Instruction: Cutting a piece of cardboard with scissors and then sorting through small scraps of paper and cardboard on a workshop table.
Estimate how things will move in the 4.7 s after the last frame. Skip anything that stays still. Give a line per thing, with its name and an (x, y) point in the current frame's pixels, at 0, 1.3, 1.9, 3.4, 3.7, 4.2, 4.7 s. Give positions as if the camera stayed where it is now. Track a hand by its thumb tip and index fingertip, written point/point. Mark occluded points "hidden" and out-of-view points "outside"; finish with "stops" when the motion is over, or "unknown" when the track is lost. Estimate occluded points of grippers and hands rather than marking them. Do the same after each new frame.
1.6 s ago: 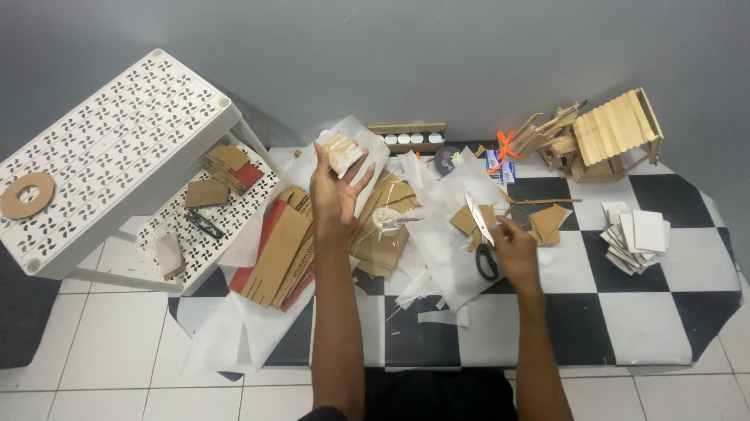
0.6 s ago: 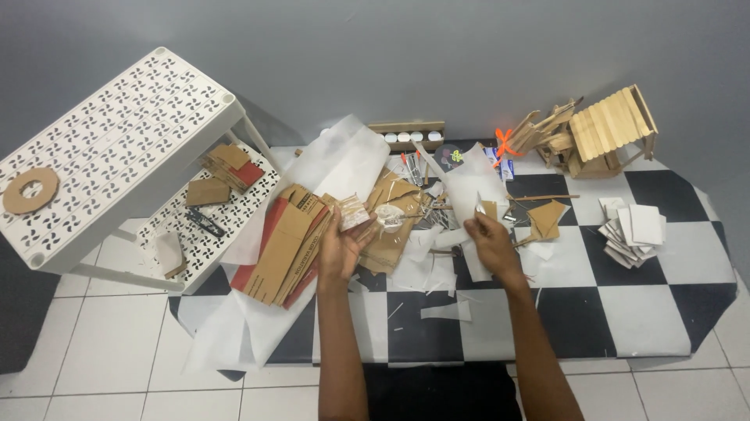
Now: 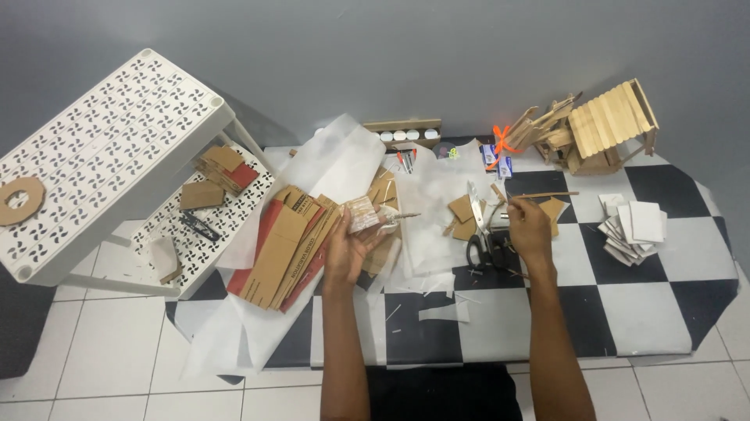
small cardboard square with white patches: (362, 214) (398, 218) (423, 221) (417, 203) (418, 189) hidden hidden
translucent white paper sheet with cut edges: (439, 210) (487, 150) (496, 158) (473, 208) (477, 218) (466, 218) (466, 221)
left hand: (346, 209)/(362, 207) (380, 209)/(400, 210) (396, 207)/(429, 200) (445, 202)/(435, 187) (453, 202)/(442, 180) (435, 183)/(442, 173) (456, 195)/(456, 182)
right hand: (510, 205)/(508, 201) (544, 124)/(548, 123) (537, 108)/(538, 105) (516, 169)/(543, 149) (464, 189)/(467, 180) stops

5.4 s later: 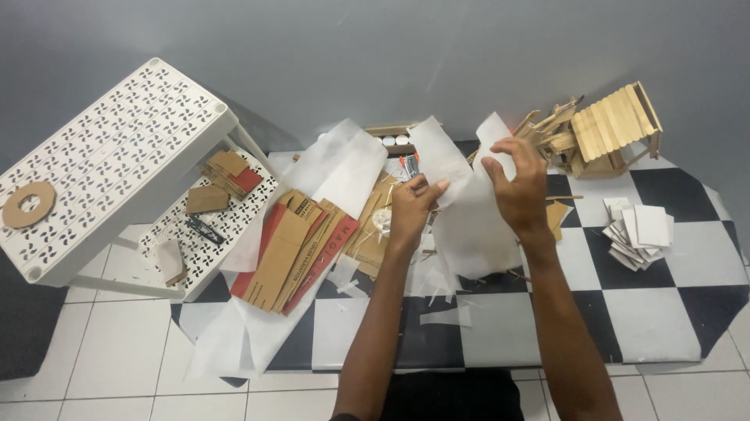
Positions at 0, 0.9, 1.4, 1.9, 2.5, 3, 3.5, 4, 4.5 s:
small cardboard square with white patches: hidden (428, 190) (438, 191) (460, 208) (452, 206) (454, 206) (453, 202) stops
translucent white paper sheet with cut edges: (471, 210) (451, 184) (460, 171) (457, 217) (450, 204) (450, 206) (458, 211) (452, 207) (452, 207)
left hand: (449, 184)/(444, 174) (434, 197)/(421, 187) (445, 199)/(440, 199) (441, 215)/(445, 206) (457, 209)/(453, 204) (448, 206)/(449, 199) (438, 197)/(442, 196) (454, 213)/(435, 209) (447, 210)/(437, 211)
right hand: (484, 155)/(492, 150) (470, 214)/(490, 203) (498, 215)/(477, 204) (474, 205)/(474, 200) (463, 208)/(475, 208) (469, 206)/(478, 202) (456, 221)/(466, 210) (462, 217)/(477, 210) (464, 214)/(476, 211)

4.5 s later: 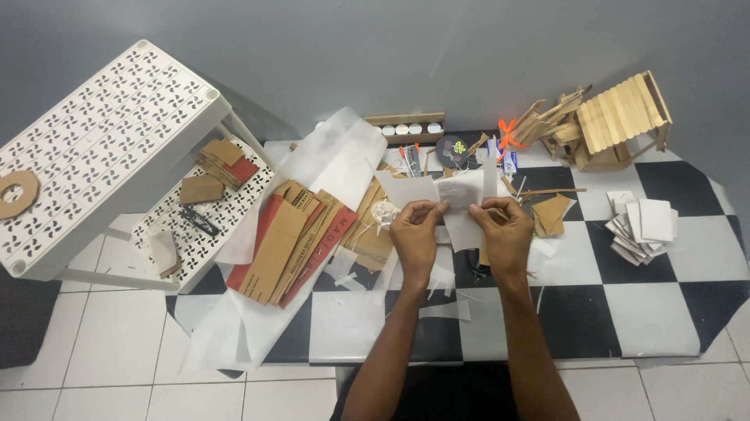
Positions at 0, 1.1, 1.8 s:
small cardboard square with white patches: (459, 193) (472, 183) (476, 186)
translucent white paper sheet with cut edges: (455, 201) (456, 184) (462, 182)
left hand: (450, 204)/(439, 205) (455, 194)/(446, 191) (469, 202)/(456, 196)
right hand: (467, 208)/(479, 206) (478, 196)/(489, 199) (482, 199)/(494, 204)

